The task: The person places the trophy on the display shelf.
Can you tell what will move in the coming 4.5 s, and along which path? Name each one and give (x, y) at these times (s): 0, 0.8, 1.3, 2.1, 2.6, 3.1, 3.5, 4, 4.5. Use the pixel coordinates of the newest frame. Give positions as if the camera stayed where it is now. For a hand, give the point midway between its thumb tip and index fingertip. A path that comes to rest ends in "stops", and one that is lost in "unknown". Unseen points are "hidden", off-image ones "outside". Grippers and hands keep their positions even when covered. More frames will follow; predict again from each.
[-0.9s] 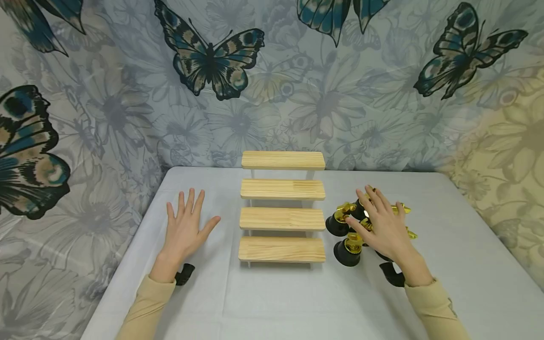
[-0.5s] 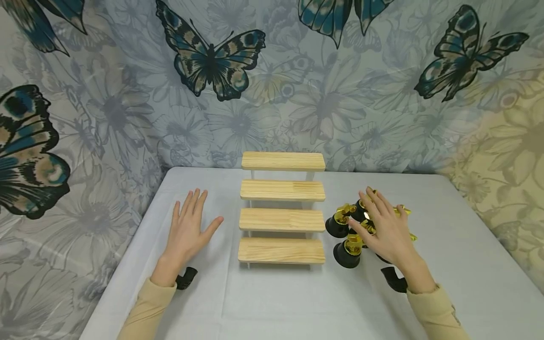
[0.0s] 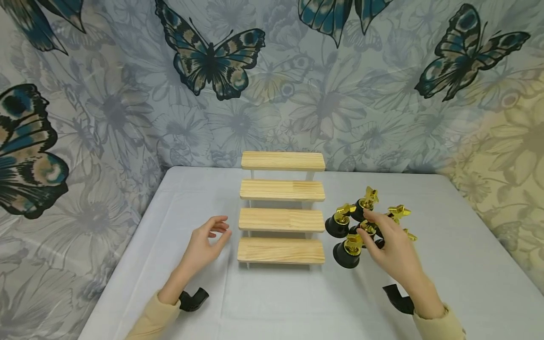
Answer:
gold star trophy with black base: (349, 250) (349, 250) (350, 249) (355, 231) (351, 200) (332, 179) (317, 169) (289, 160) (268, 153)
left hand: (236, 226) (249, 244) stops
right hand: (369, 223) (363, 240) (365, 241) (372, 222) (368, 188) (347, 164) (331, 152) (301, 143) (278, 134)

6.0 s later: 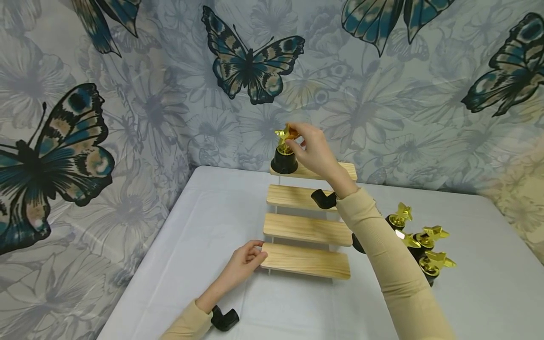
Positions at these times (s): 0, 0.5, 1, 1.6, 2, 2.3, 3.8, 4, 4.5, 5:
gold star trophy with black base: (432, 266) (432, 266) (432, 266) (432, 266) (432, 266) (432, 266) (432, 266) (432, 266) (440, 276) (441, 277)
right hand: (292, 134) (293, 131) (315, 131) (364, 148) (386, 168) (404, 189) (445, 255) (445, 257) stops

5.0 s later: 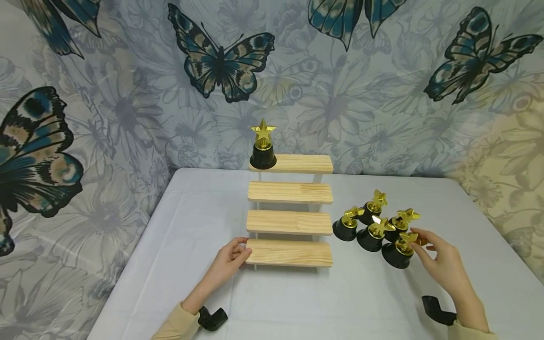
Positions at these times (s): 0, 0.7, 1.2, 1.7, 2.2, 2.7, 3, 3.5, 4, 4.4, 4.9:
gold star trophy with black base: (401, 249) (408, 246) (425, 234) (418, 213) (401, 192) (378, 176) (361, 169) (338, 158) (315, 152) (300, 152) (293, 149)
right hand: (419, 239) (430, 233) (450, 219) (445, 196) (424, 173) (399, 156) (380, 147) (354, 136) (328, 131) (312, 131) (303, 129)

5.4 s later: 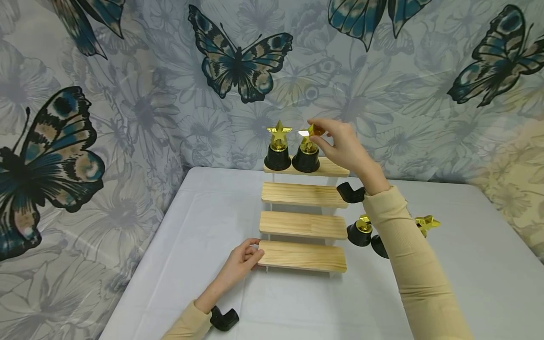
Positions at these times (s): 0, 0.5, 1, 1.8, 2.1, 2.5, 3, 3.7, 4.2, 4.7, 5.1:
gold star trophy with black base: (380, 245) (380, 245) (380, 245) (380, 245) (380, 245) (380, 245) (380, 245) (380, 245) (380, 245) (380, 245) (398, 248)
right hand: (316, 131) (315, 129) (316, 129) (352, 141) (366, 153) (382, 166) (399, 186) (406, 214) (408, 226) (408, 230) (409, 232)

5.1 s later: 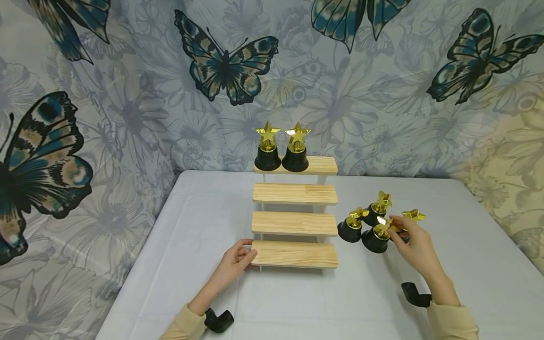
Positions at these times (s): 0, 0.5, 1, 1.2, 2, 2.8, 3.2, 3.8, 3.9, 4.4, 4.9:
gold star trophy with black base: (379, 235) (379, 235) (380, 234) (382, 231) (388, 215) (385, 184) (377, 166) (356, 155) (352, 154) (336, 152) (327, 151)
right hand: (397, 226) (398, 226) (399, 225) (401, 222) (409, 205) (406, 171) (398, 151) (374, 137) (370, 136) (352, 134) (344, 133)

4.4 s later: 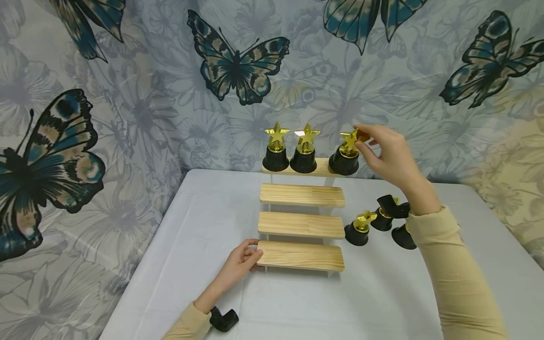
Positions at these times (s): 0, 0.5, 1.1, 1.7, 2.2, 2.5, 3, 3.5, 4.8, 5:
gold star trophy with black base: (346, 154) (336, 153) stops
right hand: (362, 136) (354, 135) (350, 134) (348, 133) (351, 132) (360, 131) (375, 146) (376, 172) (376, 216) (376, 216)

